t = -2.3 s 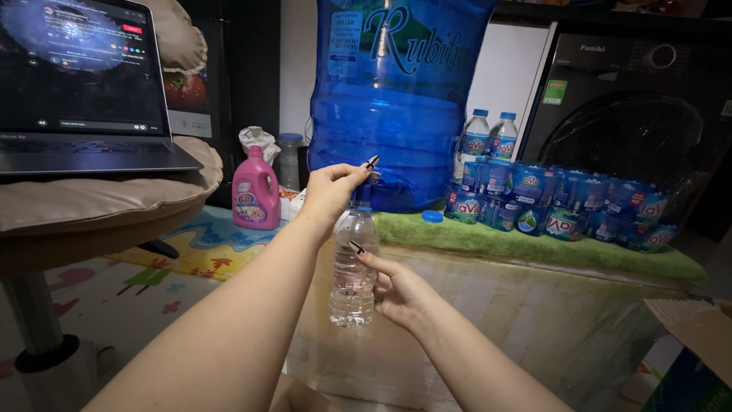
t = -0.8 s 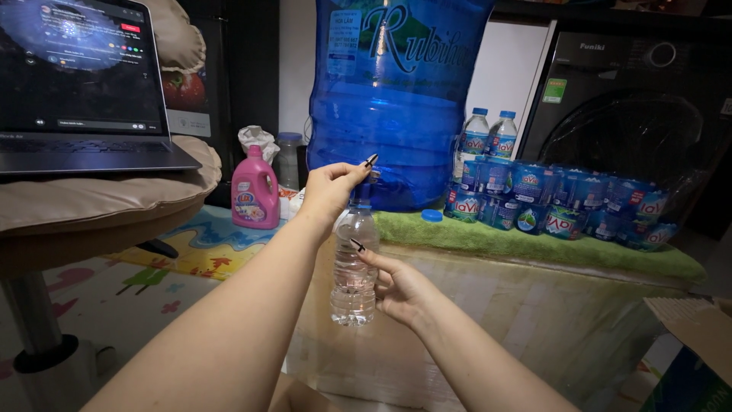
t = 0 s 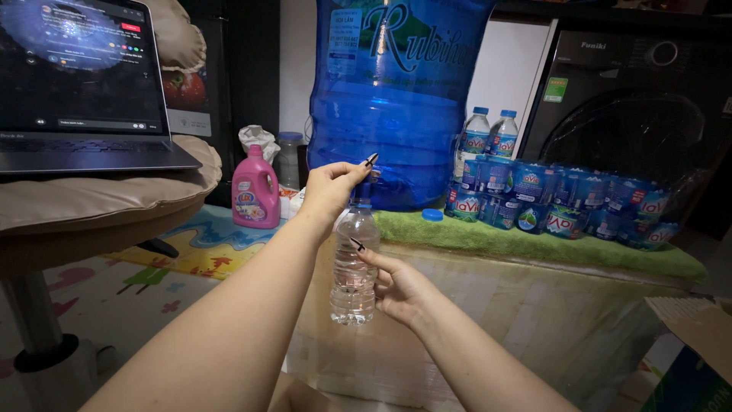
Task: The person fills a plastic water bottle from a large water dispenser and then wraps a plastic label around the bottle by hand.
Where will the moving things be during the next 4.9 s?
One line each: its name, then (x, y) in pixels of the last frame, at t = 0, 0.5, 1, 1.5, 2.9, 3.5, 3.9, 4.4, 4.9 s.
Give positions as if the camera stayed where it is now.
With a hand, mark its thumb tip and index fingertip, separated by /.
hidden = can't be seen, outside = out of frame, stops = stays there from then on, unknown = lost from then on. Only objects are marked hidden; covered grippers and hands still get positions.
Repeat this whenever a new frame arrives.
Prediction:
clear plastic water bottle: (355, 267) (355, 266) (354, 266) (355, 265) (354, 266) (354, 266) (355, 264) (351, 273) (414, 319)
left hand: (372, 166)/(372, 172) (373, 166)/(372, 172) (373, 166)/(372, 173) (372, 165)/(371, 172) (372, 165)/(371, 171) (371, 165)/(370, 170) (370, 164)/(369, 167) (341, 149)/(342, 148) (440, 206)/(428, 199)
right hand: (355, 247)/(358, 259) (355, 249)/(357, 260) (355, 247)/(356, 261) (354, 248)/(356, 260) (354, 247)/(356, 260) (355, 248)/(359, 260) (355, 250)/(361, 259) (350, 259)/(358, 266) (420, 316)/(412, 307)

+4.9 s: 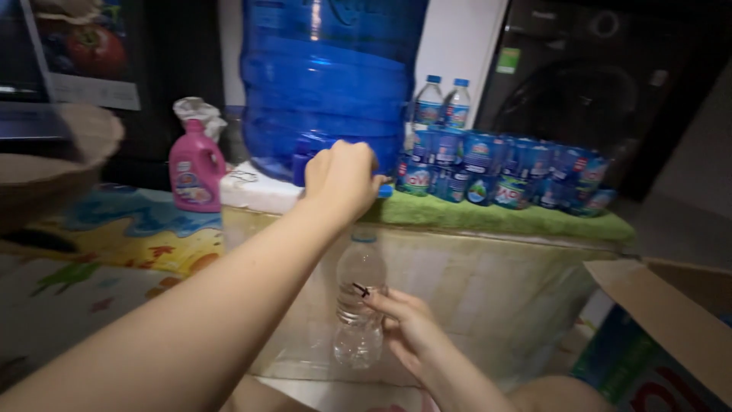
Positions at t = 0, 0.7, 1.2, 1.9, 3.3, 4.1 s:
clear plastic water bottle: (360, 301) (408, 275) (383, 247) (384, 213) (539, 230) (530, 247)
blue bottle cap: (384, 190) (387, 166) (395, 152) (410, 124) (595, 127) (549, 162)
left hand: (384, 179)/(372, 172) (397, 165)/(392, 153) (398, 172)/(402, 157) (400, 115)/(424, 108) (627, 95)/(632, 131) (473, 131)/(465, 114)
right hand: (366, 299)/(359, 289) (416, 273)/(405, 261) (379, 230)/(378, 225) (397, 195)/(384, 205) (595, 195)/(516, 193) (566, 226)/(517, 225)

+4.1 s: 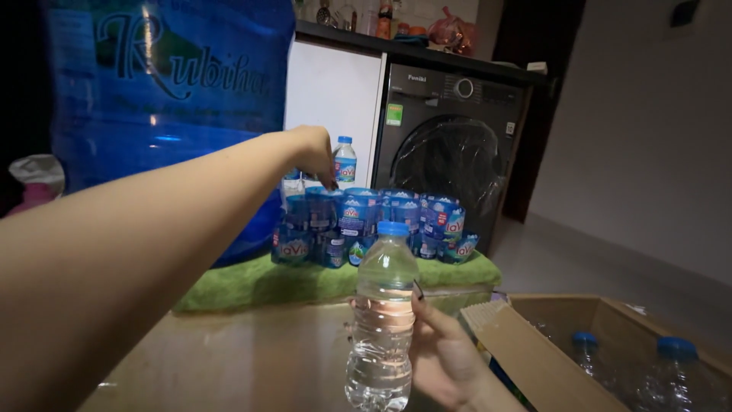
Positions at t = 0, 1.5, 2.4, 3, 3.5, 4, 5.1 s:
clear plastic water bottle: (384, 320) (344, 336) (259, 310) (294, 299) (297, 308) (293, 303) (303, 300)
blue bottle cap: (392, 229) (358, 240) (254, 186) (288, 178) (288, 189) (271, 184) (293, 196)
blue LaVie plastic label: hidden (243, 211) (176, 326) (229, 324) (198, 304) (216, 323) (220, 314)
left hand: (334, 194)/(327, 177) (202, 188)/(233, 171) (151, 195)/(203, 272) (182, 262)/(228, 273) (169, 273)/(187, 277) (206, 293)/(206, 296) (214, 296)/(203, 292)
right hand: (410, 296)/(375, 294) (391, 277)/(303, 297) (272, 263)/(212, 287) (315, 246)/(253, 262) (316, 254)/(255, 274) (290, 257)/(249, 277) (307, 238)/(260, 283)

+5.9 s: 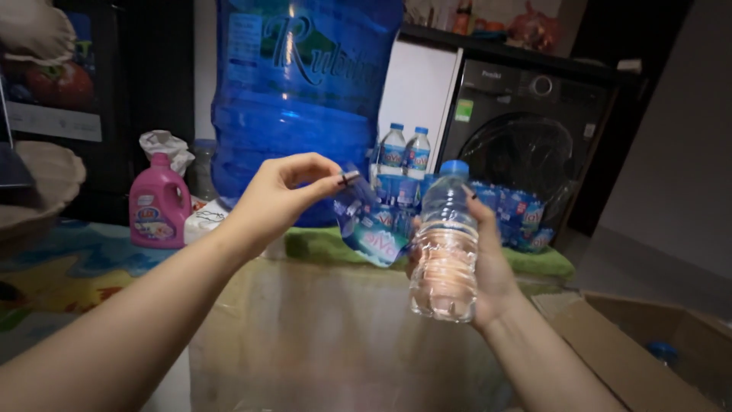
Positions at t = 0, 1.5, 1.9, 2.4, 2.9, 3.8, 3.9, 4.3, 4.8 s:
clear plastic water bottle: (447, 245) (399, 208) (326, 213) (359, 259) (365, 255) (354, 246) (355, 250) (360, 263) (361, 248)
blue bottle cap: (454, 169) (393, 123) (326, 141) (372, 185) (378, 179) (370, 163) (377, 166) (406, 174) (417, 163)
blue LaVie plastic label: (369, 225) (399, 288) (452, 226) (409, 237) (399, 260) (386, 220) (387, 221) (386, 225) (388, 215)
left hand: (341, 179)/(342, 184) (407, 211)/(403, 186) (315, 180)/(346, 202) (331, 203)/(353, 215) (355, 206)/(356, 201) (334, 213)/(363, 233) (338, 220)/(362, 239) (362, 236)/(403, 254) (313, 196)/(394, 254)
right hand: (462, 197)/(421, 219) (436, 193)/(419, 223) (446, 206)/(448, 185) (383, 219)/(383, 204) (373, 217)/(389, 198) (391, 226)/(389, 203) (390, 226)/(384, 195) (405, 242)/(373, 206) (399, 231)/(389, 208)

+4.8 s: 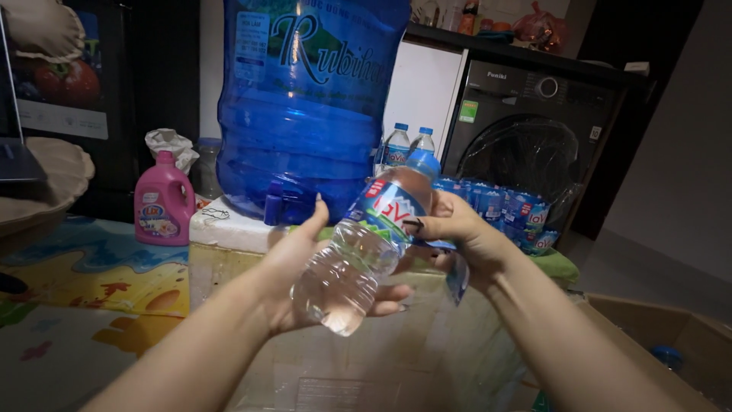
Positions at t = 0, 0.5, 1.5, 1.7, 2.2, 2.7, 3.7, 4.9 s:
clear plastic water bottle: (366, 246) (368, 241) (339, 228) (330, 241) (320, 233) (314, 229) (324, 237) (331, 244)
blue bottle cap: (423, 162) (418, 171) (367, 150) (363, 162) (344, 143) (335, 135) (350, 145) (386, 165)
blue LaVie plastic label: (393, 214) (383, 219) (359, 209) (352, 213) (328, 206) (320, 204) (332, 208) (353, 214)
left hand: (319, 194)/(399, 253) (384, 292)/(376, 243) (346, 246)/(340, 237) (308, 239)/(346, 239) (284, 238)/(354, 233) (270, 238)/(347, 234) (274, 234)/(353, 241) (285, 242)/(359, 239)
right hand: (405, 230)/(395, 207) (384, 221)/(391, 214) (408, 234)/(415, 230) (388, 237)/(384, 234) (364, 218)/(369, 220) (357, 206)/(357, 208) (367, 212)/(363, 211) (368, 211)/(353, 192)

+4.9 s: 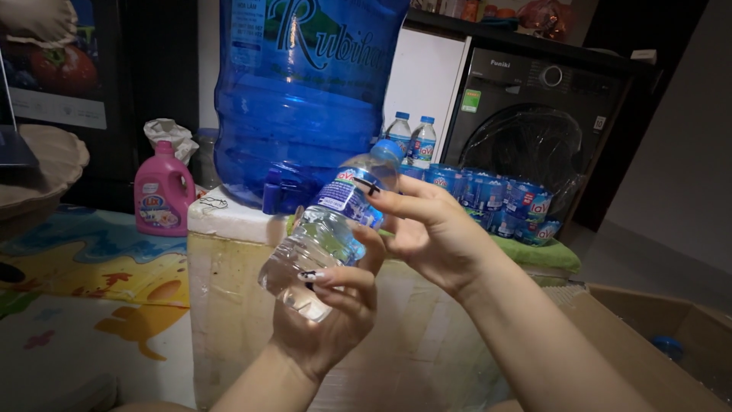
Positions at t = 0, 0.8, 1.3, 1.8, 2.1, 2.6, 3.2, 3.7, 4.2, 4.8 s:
clear plastic water bottle: (331, 231) (358, 252) (361, 255) (364, 253) (359, 250) (359, 249) (355, 252) (354, 247) (356, 253) (355, 256)
blue bottle cap: (387, 151) (391, 172) (393, 177) (394, 173) (390, 172) (387, 168) (386, 173) (385, 168) (386, 174) (384, 180)
blue LaVie plastic label: (352, 201) (368, 226) (368, 231) (368, 230) (364, 227) (365, 223) (361, 228) (360, 223) (361, 230) (362, 234)
left hand: (284, 229)/(359, 226) (377, 241)/(380, 247) (375, 228)/(388, 248) (384, 240)/(394, 248) (379, 238)/(388, 251) (377, 236)/(386, 248) (374, 244)/(380, 254) (371, 242)/(382, 245) (374, 245)/(380, 255) (375, 235)/(386, 266)
right hand: (368, 198)/(353, 179) (398, 180)/(376, 190) (382, 208)/(371, 202) (376, 210)/(377, 210) (377, 203)/(371, 207) (369, 217)/(365, 200) (370, 208)/(373, 218) (366, 226)/(364, 199) (372, 214)/(366, 209) (375, 210)/(370, 220)

